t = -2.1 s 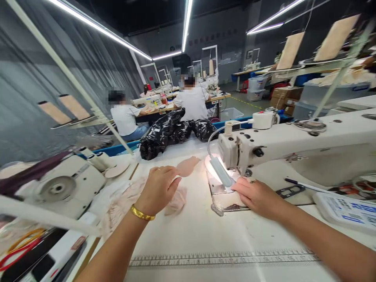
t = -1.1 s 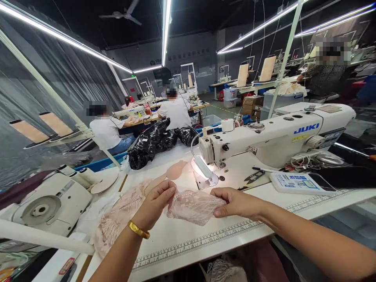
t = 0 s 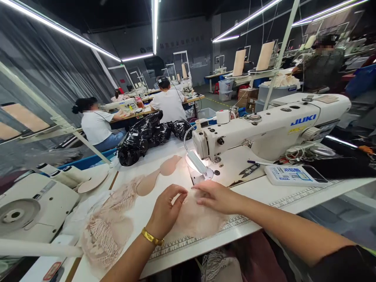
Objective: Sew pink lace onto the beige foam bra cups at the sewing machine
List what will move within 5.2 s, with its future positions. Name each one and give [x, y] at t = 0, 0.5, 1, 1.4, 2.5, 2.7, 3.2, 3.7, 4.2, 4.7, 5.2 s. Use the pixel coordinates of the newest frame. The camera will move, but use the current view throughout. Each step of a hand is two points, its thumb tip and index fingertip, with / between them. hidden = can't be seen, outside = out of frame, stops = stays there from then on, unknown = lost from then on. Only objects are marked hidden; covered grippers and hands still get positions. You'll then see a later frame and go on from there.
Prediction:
pink lace piece: [195, 218] [189, 208] [198, 217] [204, 211] [184, 171] [186, 170] [185, 170] [184, 170] [184, 166] [205, 187] [202, 187]
beige foam bra cup: [170, 165] [170, 165] [171, 170] [189, 203] [199, 181] [202, 183] [206, 183] [206, 183] [205, 183] stops
left hand: [186, 194]/[188, 196] [175, 179]/[176, 178] [163, 165]/[166, 166] [184, 196]/[181, 194] [196, 185]/[199, 192] [199, 183]/[199, 192] [200, 180]/[205, 185] [204, 181]/[205, 187] [204, 177]/[206, 179] [199, 177]/[206, 178] [195, 175]/[199, 180]
right hand: [198, 202]/[193, 194] [197, 190]/[206, 198] [201, 192]/[204, 196] [201, 179]/[198, 189] unknown

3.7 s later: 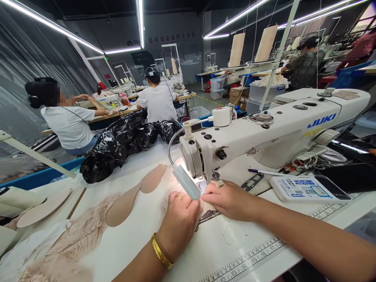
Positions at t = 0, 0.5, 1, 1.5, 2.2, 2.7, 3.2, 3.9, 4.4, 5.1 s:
pink lace piece: [170, 188] [170, 182] [198, 212] [195, 211] [159, 260] outside [184, 261] [188, 257] outside [234, 238]
beige foam bra cup: [200, 204] [198, 205] [198, 206] [194, 205] [169, 266] [186, 279] [194, 256] [201, 251] [217, 249] [213, 211]
left hand: [198, 204]/[199, 212] [197, 199]/[199, 201] [191, 197]/[200, 198] [186, 194]/[191, 200] [155, 259]/[163, 233] [167, 281]/[170, 233] [166, 238]/[170, 229] [184, 235]/[188, 221] unknown
right hand: [215, 197]/[209, 205] [216, 195]/[208, 202] [215, 196]/[211, 204] [216, 198]/[207, 203] [178, 281]/[174, 244] [204, 257]/[192, 214] [206, 267]/[208, 206] [208, 262]/[211, 204] [212, 223]/[204, 222] [214, 195]/[210, 205]

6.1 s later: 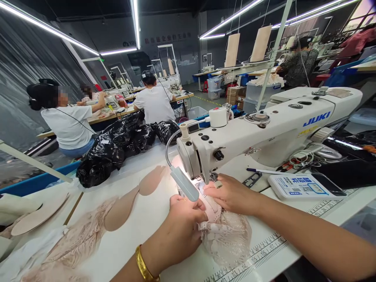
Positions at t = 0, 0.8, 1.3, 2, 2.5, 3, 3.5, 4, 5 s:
pink lace piece: [227, 237] [210, 222] [207, 212] [201, 210] [215, 201] [210, 205] stops
beige foam bra cup: [210, 207] [201, 204] [199, 200] [197, 203] [198, 212] [198, 207] [198, 207] stops
left hand: [192, 233]/[198, 237] [182, 221]/[188, 220] [182, 214]/[187, 213] [198, 220]/[194, 215] [186, 226]/[192, 224] [181, 212]/[191, 212] [179, 212]/[191, 211] [180, 210]/[188, 210] [183, 210]/[192, 211]
right hand: [215, 193]/[209, 200] [217, 197]/[220, 206] [218, 189]/[212, 193] [212, 200]/[210, 207] [221, 194]/[224, 202] [210, 197]/[208, 197] [210, 198]/[209, 199] [211, 187]/[216, 195] [212, 188]/[211, 192]

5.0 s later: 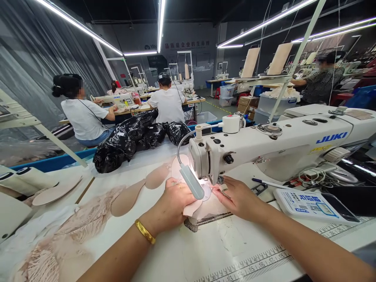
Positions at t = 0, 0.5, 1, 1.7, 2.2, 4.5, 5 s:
beige foam bra cup: [203, 206] [201, 207] [184, 184] [179, 176] [165, 198] hidden hidden
left hand: [185, 207]/[194, 209] [190, 209]/[198, 210] [197, 214]/[197, 221] [164, 176]/[173, 168] [193, 201]/[202, 207] [64, 243]/[63, 234] [57, 221]/[52, 224]
right hand: [216, 190]/[215, 194] [215, 199]/[212, 203] [213, 206]/[219, 216] [213, 198]/[211, 201] [211, 198]/[209, 200] unknown

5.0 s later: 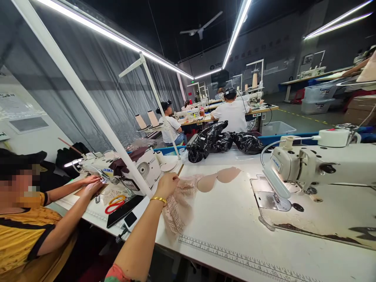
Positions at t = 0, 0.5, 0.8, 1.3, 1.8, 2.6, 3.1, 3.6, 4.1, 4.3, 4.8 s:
pink lace piece: [179, 205] [199, 187] [262, 237] [268, 247] [269, 247] [271, 220] [274, 226] [255, 233] [258, 229] [260, 237] [271, 254]
beige foam bra cup: [206, 183] [206, 183] [206, 183] [206, 183] [206, 183] [206, 183] [206, 183] [212, 175] [219, 178] [255, 206] [261, 226]
left hand: [179, 174]/[177, 175] [208, 156]/[202, 154] [262, 211]/[256, 196] [281, 228]/[271, 199] [274, 224]/[266, 195] [248, 184]/[243, 175] [266, 210]/[243, 210] [210, 179]/[210, 179] [222, 167]/[223, 168] [254, 192]/[254, 198] [279, 216]/[276, 207]

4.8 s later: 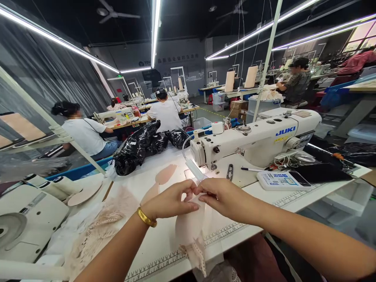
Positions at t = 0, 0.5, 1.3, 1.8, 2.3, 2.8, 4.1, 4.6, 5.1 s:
pink lace piece: [196, 247] [188, 204] [171, 195] [171, 195] [204, 193] [202, 193] [193, 224] [198, 218] [200, 216]
beige foam bra cup: [189, 222] [190, 197] [200, 189] [202, 189] [203, 185] [201, 186] [202, 228] [206, 216] [209, 212]
left hand: [199, 205]/[197, 198] [183, 205]/[186, 212] [198, 194]/[203, 194] [200, 194]/[206, 192] [200, 184]/[204, 187] [198, 183]/[198, 189] [191, 210]/[191, 201] [193, 204]/[195, 200] [195, 203]/[197, 197]
right hand: [202, 197]/[197, 200] [202, 198]/[200, 208] [212, 194]/[206, 200] [213, 190]/[207, 195] [213, 184]/[206, 188] [214, 188]/[206, 191] [217, 228]/[211, 202] [215, 210]/[212, 193] [216, 208]/[213, 190]

